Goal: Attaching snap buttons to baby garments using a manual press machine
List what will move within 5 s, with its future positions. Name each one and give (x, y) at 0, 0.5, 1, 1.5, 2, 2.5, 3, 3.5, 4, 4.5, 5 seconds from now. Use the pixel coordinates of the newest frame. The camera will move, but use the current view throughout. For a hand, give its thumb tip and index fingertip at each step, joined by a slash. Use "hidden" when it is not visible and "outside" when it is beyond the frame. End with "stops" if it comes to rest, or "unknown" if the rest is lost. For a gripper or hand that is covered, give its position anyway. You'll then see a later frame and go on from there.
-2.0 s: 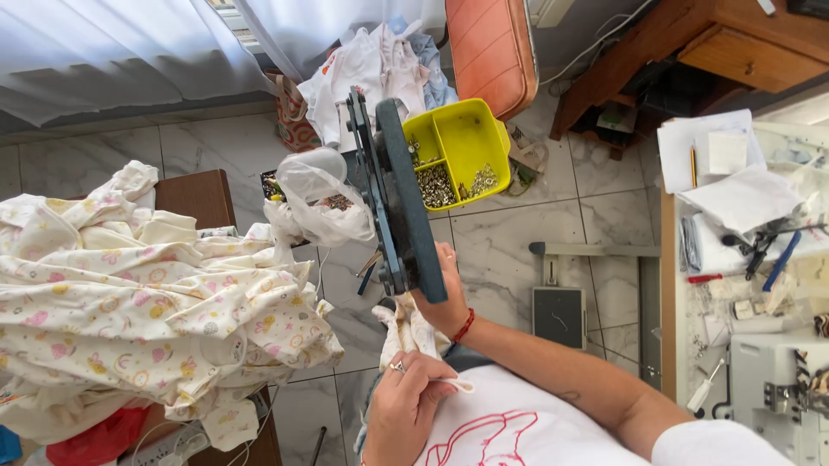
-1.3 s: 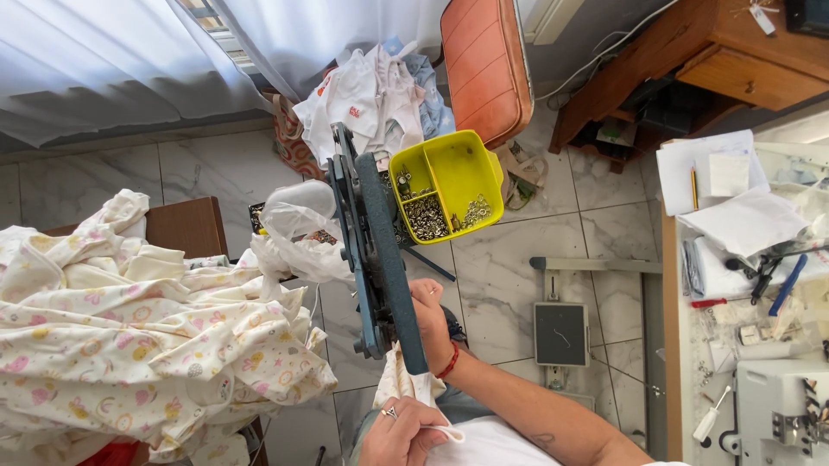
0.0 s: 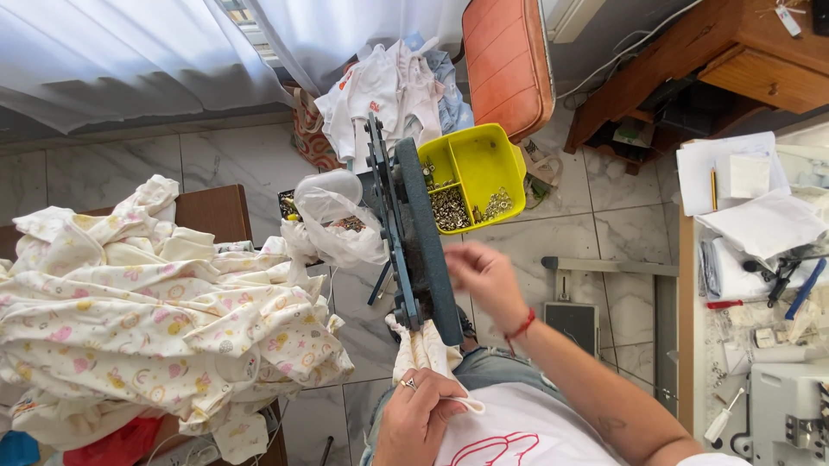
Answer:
cream baby garment with pink and yellow print: (422, 352) (418, 354) (412, 360) (409, 365) (399, 374) (408, 372) (399, 372) (395, 378) (380, 389) (449, 387) (448, 362)
left hand: (459, 395)/(459, 397) (447, 398)/(450, 398) (454, 408)/(455, 408) (455, 413)/(451, 416) (448, 424)/(447, 425) (455, 423)/(454, 424) (448, 417)/(446, 421) (446, 423)/(445, 426) (416, 425)/(413, 414) (433, 412)/(416, 406) (466, 381)/(468, 388)
right hand: (448, 265)/(441, 255) (504, 178)/(503, 179) (493, 192)/(502, 196) (495, 198)/(490, 191) (483, 209)/(478, 204) (478, 203)/(472, 204) (451, 247)/(454, 242) (431, 284)/(430, 282) (432, 419)/(422, 412) (600, 359)/(586, 366) (479, 405)/(486, 375)

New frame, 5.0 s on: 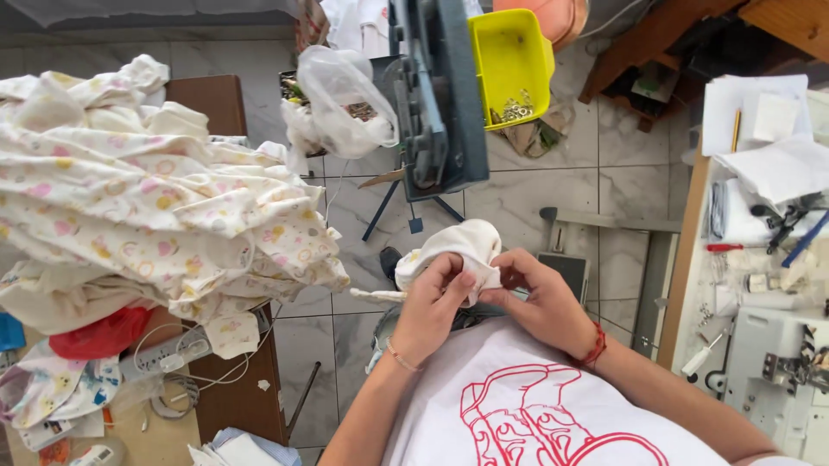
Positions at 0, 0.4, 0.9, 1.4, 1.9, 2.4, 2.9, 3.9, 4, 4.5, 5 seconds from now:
cream baby garment with pink and yellow print: (453, 254) (485, 241) (476, 239) (474, 237) (485, 233) (467, 239) (480, 233) (464, 270) (463, 269) (467, 267) (470, 266)
left hand: (471, 272)/(472, 281) (478, 298)/(465, 287) (482, 293)/(478, 278) (484, 292)/(481, 278) (485, 289)/(478, 277) (484, 292)/(481, 284) (491, 293)/(485, 281) (455, 296)/(457, 286) (453, 297)/(450, 289) (446, 303)/(446, 289) (437, 309)/(433, 298)
right hand: (483, 295)/(492, 268) (515, 290)/(527, 281) (507, 293)/(501, 282) (515, 283)/(513, 275) (522, 283)/(531, 276) (505, 289)/(511, 290) (497, 296)/(496, 297) (556, 306)/(544, 263) (561, 282)/(565, 264) (602, 222)/(606, 219) (564, 225)/(561, 219)

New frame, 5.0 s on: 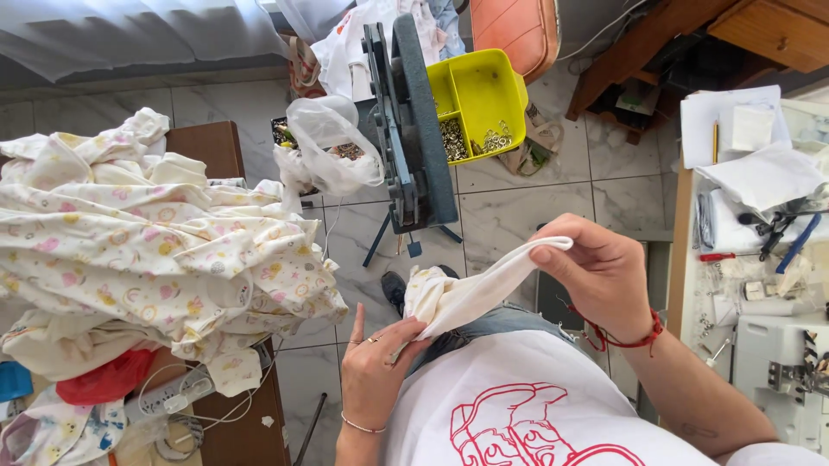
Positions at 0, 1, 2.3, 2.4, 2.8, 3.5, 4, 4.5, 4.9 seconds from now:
cream baby garment with pink and yellow print: (453, 295) (457, 292) (438, 281) (434, 280) (416, 258) (403, 244) (400, 241) (335, 217) (363, 214)
left hand: (427, 338)/(422, 327) (465, 307)/(468, 302) (479, 324)/(459, 302) (476, 322)/(458, 304) (422, 266)/(423, 267) (390, 219)/(391, 224) (388, 218)/(387, 222) (391, 218)/(392, 220) (391, 223)/(395, 227)
right hand: (535, 254)/(532, 249) (494, 301)/(499, 294) (480, 312)/(462, 308) (474, 312)/(456, 308) (447, 259)/(442, 255) (467, 228)/(453, 218) (456, 221)/(446, 214) (431, 203)/(423, 197) (433, 210)/(430, 204)

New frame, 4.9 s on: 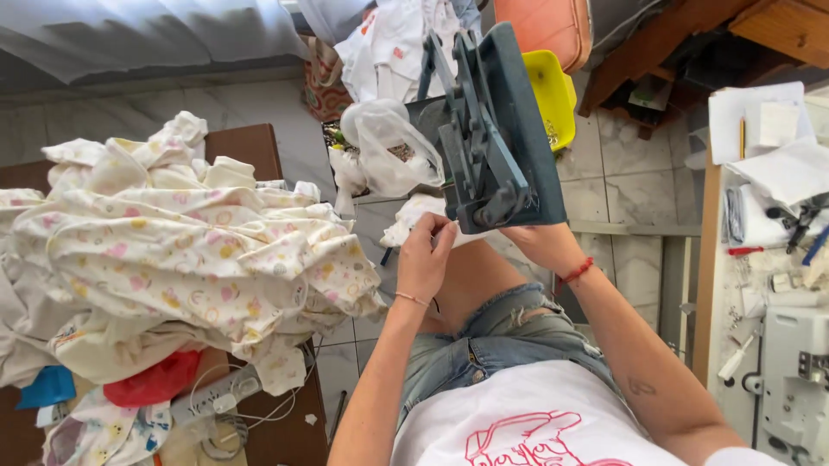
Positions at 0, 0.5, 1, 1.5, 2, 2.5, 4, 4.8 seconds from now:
cream baby garment with pink and yellow print: (422, 217) (465, 249) (479, 262) (449, 262) (465, 262) (461, 260) (441, 268) (464, 259)
left hand: (451, 226)/(452, 229) (499, 255)/(494, 256) (511, 272)/(510, 278) (496, 275)/(496, 281) (504, 277)/(501, 277) (505, 278)/(501, 282) (485, 271)/(487, 271) (457, 235)/(458, 237)
right hand: (494, 212)/(490, 207) (511, 254)/(510, 245) (484, 101)/(490, 107) (496, 119)/(512, 126) (487, 227)/(508, 231) (532, 142)/(530, 136) (480, 237)/(473, 227) (479, 234)/(473, 221)

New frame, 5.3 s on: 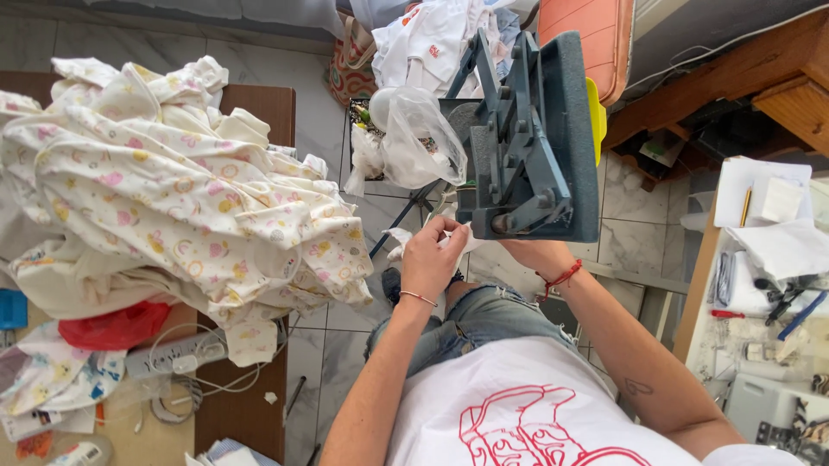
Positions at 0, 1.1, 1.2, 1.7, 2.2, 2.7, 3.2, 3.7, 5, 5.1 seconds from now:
cream baby garment with pink and yellow print: (447, 230) (415, 217) (413, 223) (381, 420) (72, 256) (154, 218) (173, 212) (184, 227) (159, 239) (152, 241)
left hand: (465, 230)/(463, 235) (462, 230)/(459, 229) (459, 249)/(455, 240) (360, 453)/(345, 460) outside (105, 289)/(91, 279) (10, 253)/(59, 250) (92, 314)/(122, 319) (26, 211)/(76, 213) (47, 208)/(69, 204)
right hand: (482, 234)/(481, 220) (474, 237)/(478, 221) (479, 244)/(482, 227) (460, 379)/(445, 382) (97, 117)/(8, 123) (228, 169)/(222, 155) (217, 136)/(242, 131) (267, 190)/(275, 194) (114, 162)/(134, 163) (91, 156)/(109, 157)

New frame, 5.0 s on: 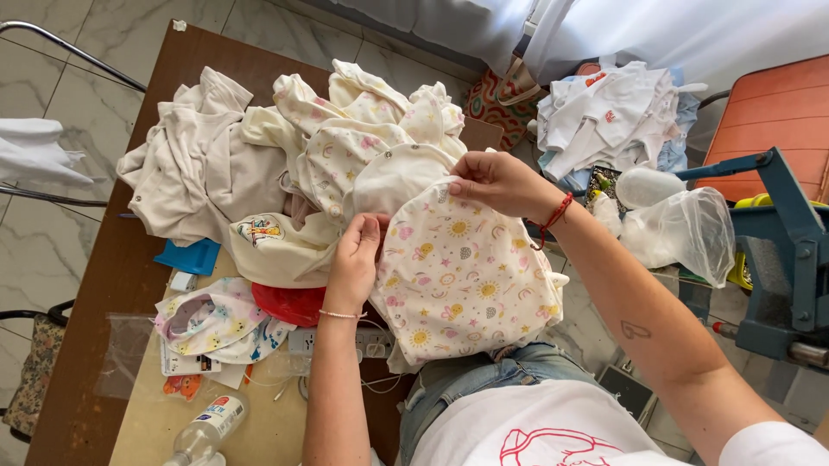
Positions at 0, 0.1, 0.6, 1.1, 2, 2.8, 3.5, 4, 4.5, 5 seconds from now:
left hand: (372, 215)/(392, 222) (382, 214)/(392, 213) (363, 186)/(343, 187) (374, 182)/(356, 177) (385, 239)/(374, 238) (385, 197)/(373, 202) (378, 176)/(376, 172) (400, 160)/(363, 153) (393, 163)/(373, 173) (400, 180)/(371, 170)
right hand: (444, 188)/(448, 190) (438, 182)/(441, 183) (426, 157)/(432, 146) (423, 136)/(420, 131) (500, 190)/(499, 184) (425, 173)/(429, 162) (421, 154)/(422, 152) (418, 159)/(422, 155) (410, 163)/(410, 151) (421, 170)/(428, 162)

